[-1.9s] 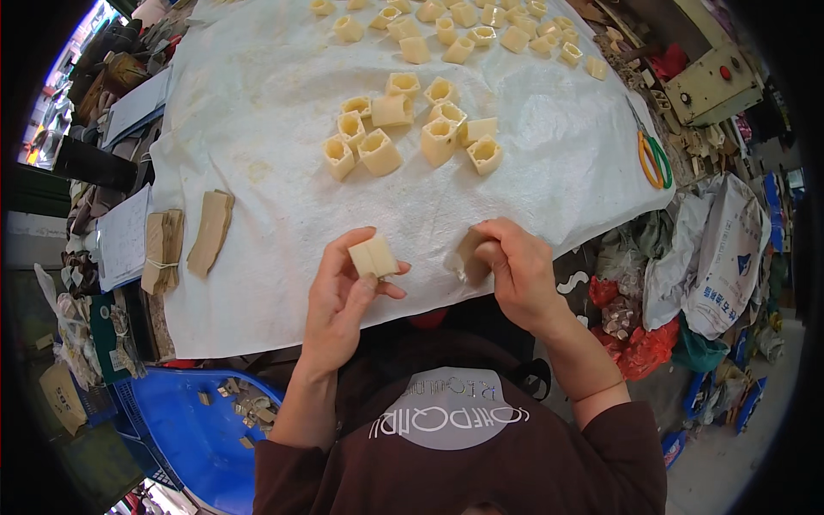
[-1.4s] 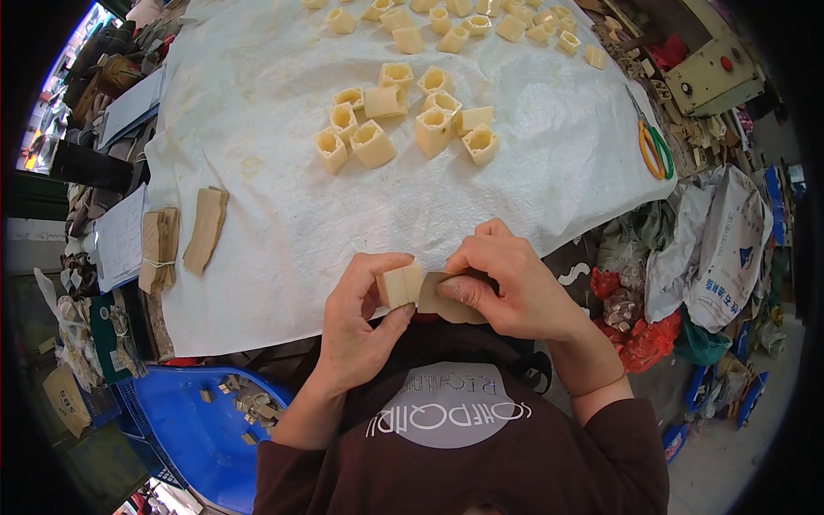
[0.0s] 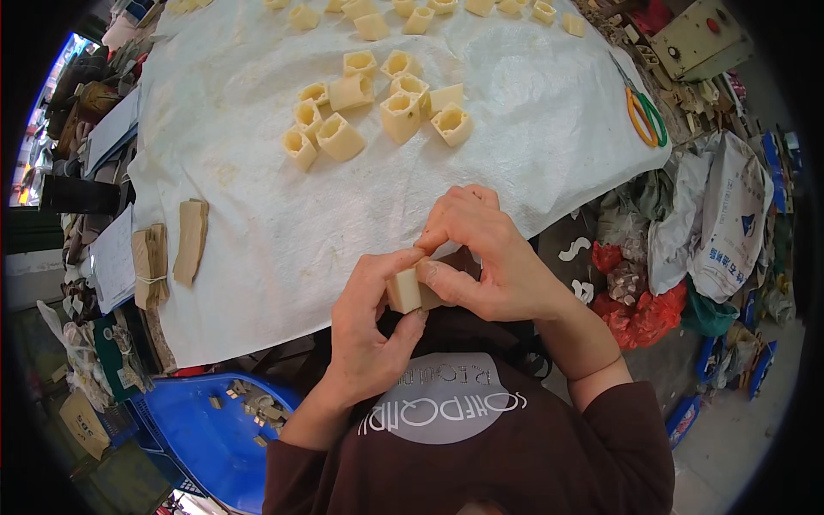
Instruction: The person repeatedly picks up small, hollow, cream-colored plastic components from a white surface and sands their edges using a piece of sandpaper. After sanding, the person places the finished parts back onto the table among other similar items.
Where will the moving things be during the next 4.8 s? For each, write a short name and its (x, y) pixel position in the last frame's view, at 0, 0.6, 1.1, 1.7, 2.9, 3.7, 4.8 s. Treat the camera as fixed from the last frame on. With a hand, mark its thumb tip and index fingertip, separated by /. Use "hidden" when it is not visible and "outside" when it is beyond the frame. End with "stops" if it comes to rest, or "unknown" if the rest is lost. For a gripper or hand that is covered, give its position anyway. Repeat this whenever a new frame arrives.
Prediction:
hollow cream plastic block: (407, 290) (405, 276) (383, 255) (404, 292) (409, 292) (409, 294) (404, 281)
tan covering strip: (440, 283) (444, 265) (420, 243) (470, 251) (443, 265) (441, 274) (407, 280)
left hand: (415, 313)/(417, 256) (423, 296)/(414, 245) (401, 280)/(389, 244) (412, 317)/(405, 295) (427, 324)/(415, 288) (428, 314)/(407, 265) (430, 295)/(398, 259)
right hand: (434, 276)/(432, 255) (439, 289)/(421, 245) (425, 341)/(432, 294) (446, 273)/(444, 265) (431, 275)/(444, 258) (436, 280)/(443, 269) (420, 301)/(436, 283)

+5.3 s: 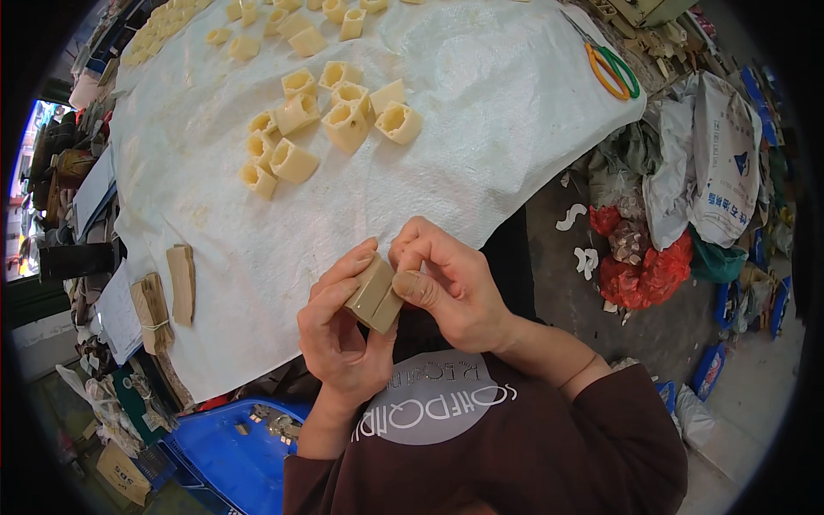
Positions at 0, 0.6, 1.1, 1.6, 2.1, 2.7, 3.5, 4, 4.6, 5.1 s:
hollow cream plastic block: (375, 294) (375, 281) (371, 286) (379, 287) (382, 284) (393, 291) (390, 274) (393, 273) (381, 264) (395, 274)
tan covering strip: (375, 294) (375, 281) (371, 286) (379, 287) (382, 284) (393, 291) (390, 274) (393, 273) (381, 264) (395, 274)
left hand: (401, 301)/(354, 281) (396, 295)/(359, 260) (395, 299)/(359, 258) (395, 302)/(372, 259) (404, 298)/(368, 268) (415, 306)/(372, 281) (422, 278)/(368, 271) (422, 269)/(377, 269) (416, 269)/(360, 263) (418, 276)/(375, 268)
right hand: (394, 290)/(406, 284) (392, 306)/(403, 293) (390, 305)/(401, 304) (387, 292)/(402, 283) (400, 289)/(416, 280) (412, 283)/(411, 262) (418, 260)/(389, 236) (413, 261)/(387, 240) (397, 307)/(380, 230) (405, 293)/(390, 248)

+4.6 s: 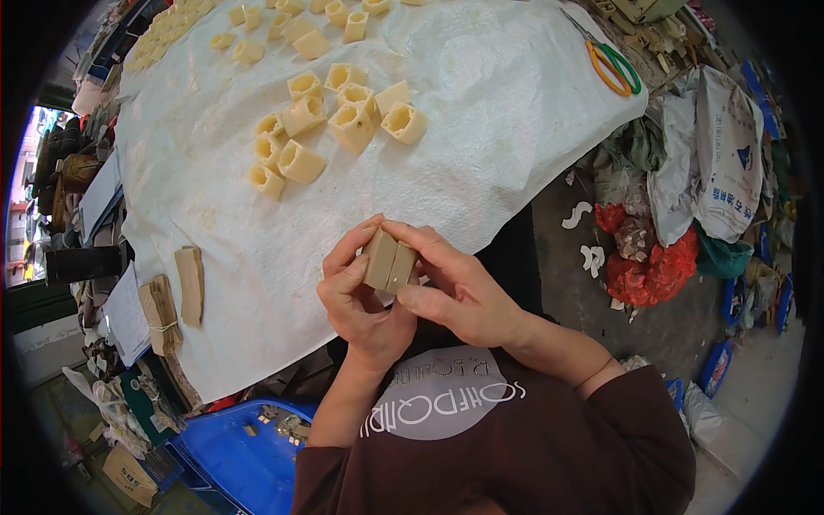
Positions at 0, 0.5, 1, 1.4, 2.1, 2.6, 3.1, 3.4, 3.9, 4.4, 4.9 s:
hollow cream plastic block: (388, 263) (402, 272) (406, 275) (379, 258) (398, 269) (401, 278) (402, 282) (392, 291) (397, 291) (396, 287) (400, 276)
tan covering strip: (388, 263) (402, 272) (406, 275) (376, 261) (384, 270) (401, 278) (402, 282) (392, 291) (397, 291) (396, 287) (400, 276)
left hand: (423, 266)/(367, 262) (425, 273)/(383, 266) (435, 280)/(386, 271) (411, 270)/(352, 248) (398, 307)/(375, 243) (407, 323)/(409, 233) (393, 295)/(415, 248) (396, 297)/(417, 262) (375, 268)/(410, 244) (401, 293)/(401, 233) (345, 276)/(385, 221)
right hand: (405, 305)/(386, 229) (412, 291)/(397, 246) (427, 257)/(406, 241) (436, 260)/(413, 223) (443, 263)/(403, 236) (404, 307)/(383, 260) (418, 270)/(388, 260) (411, 297)/(393, 269) (418, 310)/(390, 262) (408, 313)/(390, 265) (409, 300)/(394, 268)

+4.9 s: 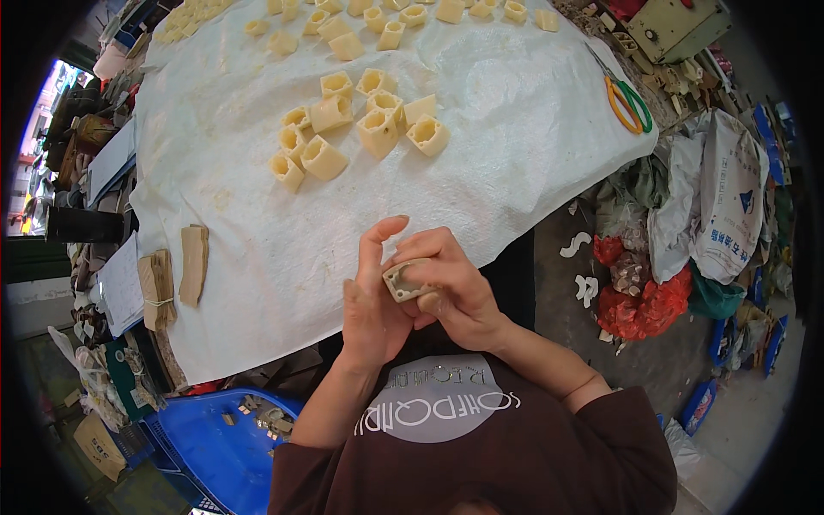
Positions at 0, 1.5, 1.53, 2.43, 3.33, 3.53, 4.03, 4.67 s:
hollow cream plastic block: (409, 279) (410, 256) (408, 258) (429, 297) (425, 286) (429, 274) (385, 290) (250, 424)
tan covering strip: (409, 279) (410, 254) (408, 255) (429, 297) (425, 286) (429, 274) (384, 287) (250, 424)
left hand: (360, 272)/(400, 226) (391, 268)/(409, 221) (382, 267)/(410, 222) (423, 310)/(435, 259) (427, 281)/(436, 256) (400, 264)/(431, 249) (369, 295)/(389, 275) (253, 414)/(237, 414)
right hand: (413, 304)/(405, 271) (429, 265)/(415, 239) (429, 265)/(415, 241) (410, 257)/(401, 277) (432, 266)/(397, 269) (451, 250)/(408, 248) (415, 269)/(381, 245) (386, 239)/(367, 220)

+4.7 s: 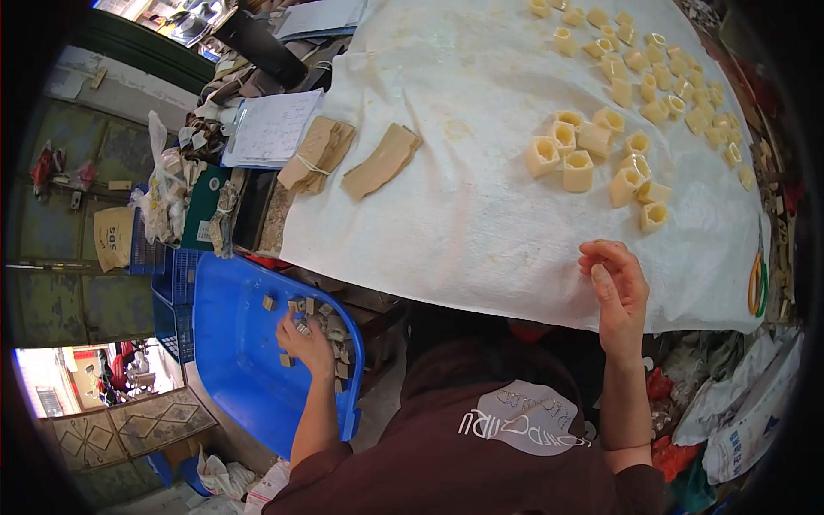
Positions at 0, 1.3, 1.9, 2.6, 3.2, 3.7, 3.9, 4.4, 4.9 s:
thin stack of curved tan strips: (382, 162) (428, 190) stops
tan covering strip: hidden (541, 239) (549, 253) (587, 263) (583, 277) (590, 246) (586, 262) (566, 258) (568, 261)
tan covering strip: hidden (549, 223) (570, 259) (601, 264) (598, 269) (596, 247) (596, 263) (571, 260) (571, 263)
left hand: (312, 320)/(296, 310) (394, 188)/(394, 175) (546, 249)/(546, 204) (561, 285)/(588, 231) (569, 266)/(583, 256) (573, 238)/(566, 205) (573, 264)/(562, 220) (524, 276)/(536, 241) (531, 285)/(554, 244)
right hand: (592, 272)/(590, 248) (585, 239)/(587, 229) (591, 287)/(597, 277) (593, 283)/(597, 283) (594, 294)/(594, 291) (645, 385)/(649, 370) (646, 371)/(655, 353) (568, 284)/(573, 265) (577, 288)/(581, 276)

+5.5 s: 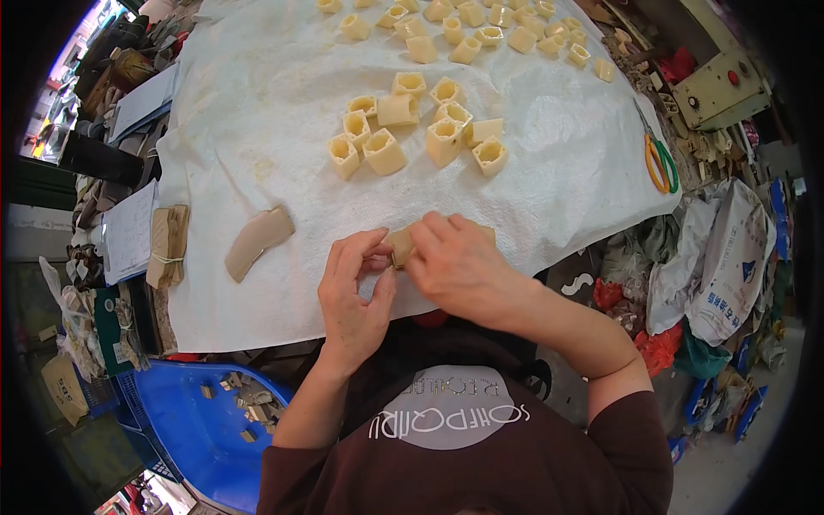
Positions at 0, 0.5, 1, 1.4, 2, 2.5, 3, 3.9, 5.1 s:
tan covering strip: (417, 242) (421, 239) (586, 215) (532, 172) (556, 211) (455, 303) (458, 306) (464, 294) (458, 265)
tan covering strip: (407, 246) (414, 253) (438, 238) stops
hollow cream plastic block: (489, 157) (489, 157) (492, 154) (491, 148) (441, 207) (410, 283) (417, 302) (423, 300) (409, 270)
left hand: (389, 274)/(384, 235) (396, 277)/(406, 248) (479, 191)/(500, 156) (492, 170)/(505, 152) (449, 235)/(442, 176) (415, 307)/(416, 264) (425, 326)/(429, 278) (427, 317)/(432, 274) (429, 295)/(418, 261)
right hand: (432, 273)/(431, 261) (439, 251)/(440, 241) (588, 210)/(593, 194) (547, 150)/(532, 140) (550, 199)/(547, 187) (453, 313)/(462, 298) (456, 312)/(460, 303) (454, 295)/(461, 273) (455, 327)/(470, 290)

